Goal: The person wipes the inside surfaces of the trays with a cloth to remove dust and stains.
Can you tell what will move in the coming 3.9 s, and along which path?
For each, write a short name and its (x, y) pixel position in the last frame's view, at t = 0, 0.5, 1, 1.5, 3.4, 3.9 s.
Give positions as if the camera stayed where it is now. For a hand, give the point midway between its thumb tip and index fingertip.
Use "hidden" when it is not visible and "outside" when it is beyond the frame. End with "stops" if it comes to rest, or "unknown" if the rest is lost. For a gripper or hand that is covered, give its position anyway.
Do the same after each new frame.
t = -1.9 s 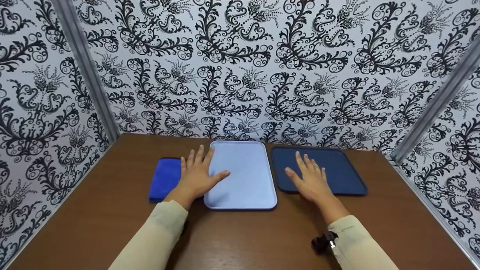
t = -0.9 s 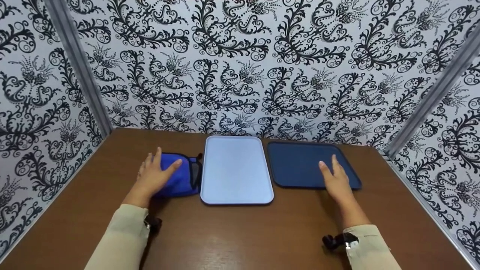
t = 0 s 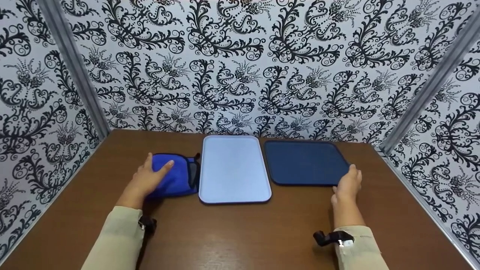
dark blue tray: (310, 163) (310, 163) (307, 159) (306, 158) (308, 154) (308, 151)
left hand: (162, 159) (162, 160) (163, 160) (163, 161) (155, 176) (157, 173)
right hand: (360, 170) (359, 180) (352, 180) (344, 175) (335, 168) (339, 164)

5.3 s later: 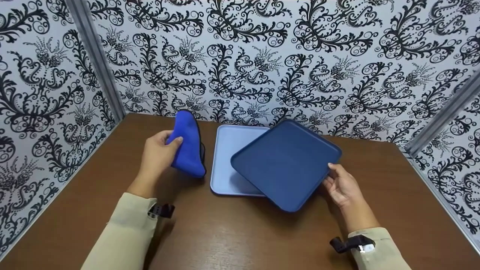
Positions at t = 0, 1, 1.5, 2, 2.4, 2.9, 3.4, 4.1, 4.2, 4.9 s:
blue cloth with black trim: (188, 145) (238, 153) (234, 154) (242, 160) (257, 168) (263, 171) (262, 174) (242, 155) (241, 152) (241, 147)
left hand: (182, 138) (235, 165) (239, 170) (255, 182) (270, 192) (278, 196) (268, 197) (246, 175) (243, 171) (245, 163)
right hand: (329, 165) (320, 166) stops

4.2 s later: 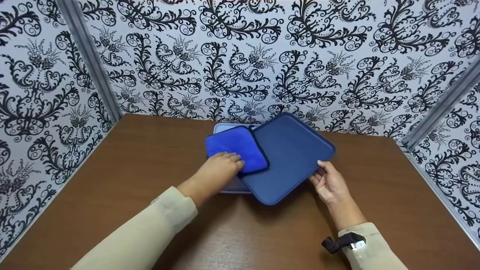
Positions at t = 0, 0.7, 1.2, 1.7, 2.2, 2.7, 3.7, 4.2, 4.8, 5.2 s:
blue cloth with black trim: (237, 150) (237, 145) (247, 149) (270, 160) (278, 164) (269, 155) (250, 138) (251, 135) (262, 141) (274, 148)
dark blue tray: (278, 157) (276, 158) (275, 159) (273, 159) (273, 161) (271, 162) (267, 164) stops
left hand: (240, 169) (242, 161) (259, 169) (280, 181) (283, 184) (270, 174) (252, 153) (255, 153) (268, 161) (282, 168)
right hand: (318, 163) (316, 163) (314, 163) (314, 164) (314, 164) (313, 165) stops

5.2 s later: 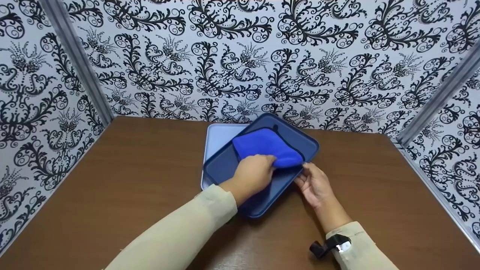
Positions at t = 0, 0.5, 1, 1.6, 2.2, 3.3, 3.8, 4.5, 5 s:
blue cloth with black trim: (267, 149) (278, 157) (272, 154) (261, 141) (252, 130) (264, 134) (274, 138) (282, 140) (271, 135)
dark blue tray: (261, 164) (261, 165) (259, 166) (257, 169) (255, 171) (254, 172) (253, 173) stops
left hand: (276, 168) (282, 179) (270, 172) (257, 158) (249, 147) (272, 154) (285, 157) (303, 156) (286, 153)

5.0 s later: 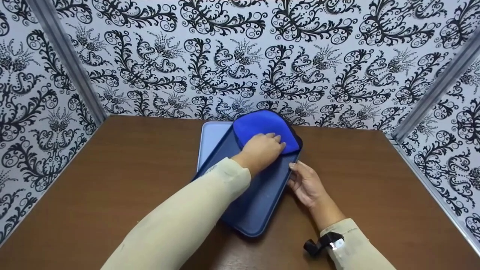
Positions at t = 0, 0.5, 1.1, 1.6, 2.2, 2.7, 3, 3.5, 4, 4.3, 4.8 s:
blue cloth with black trim: (265, 133) (250, 123) (239, 127) (240, 131) (256, 137) (265, 141) (267, 141) (258, 136) (243, 132) (241, 132) (245, 137)
dark blue tray: (246, 175) (246, 175) (248, 173) (249, 173) (249, 172) (249, 172) (250, 170) (252, 169) stops
left hand: (281, 150) (265, 141) (251, 135) (260, 140) (278, 149) (285, 159) (281, 160) (269, 156) (257, 149) (255, 148) (261, 152)

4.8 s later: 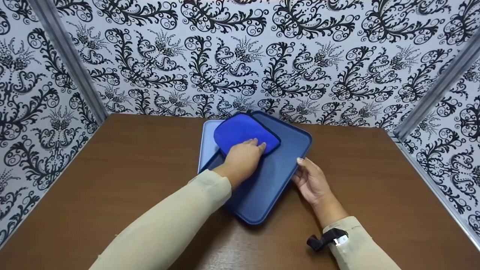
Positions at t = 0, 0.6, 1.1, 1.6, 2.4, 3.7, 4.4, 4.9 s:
blue cloth with black trim: (246, 135) (255, 144) (262, 148) (260, 147) (242, 139) (253, 149) (263, 157) (254, 153)
dark blue tray: (254, 166) (255, 166) (256, 165) (257, 165) (258, 164) (262, 160) stops
left hand: (263, 150) (274, 159) (281, 166) (273, 166) (254, 156) (272, 166) (279, 177) (266, 174)

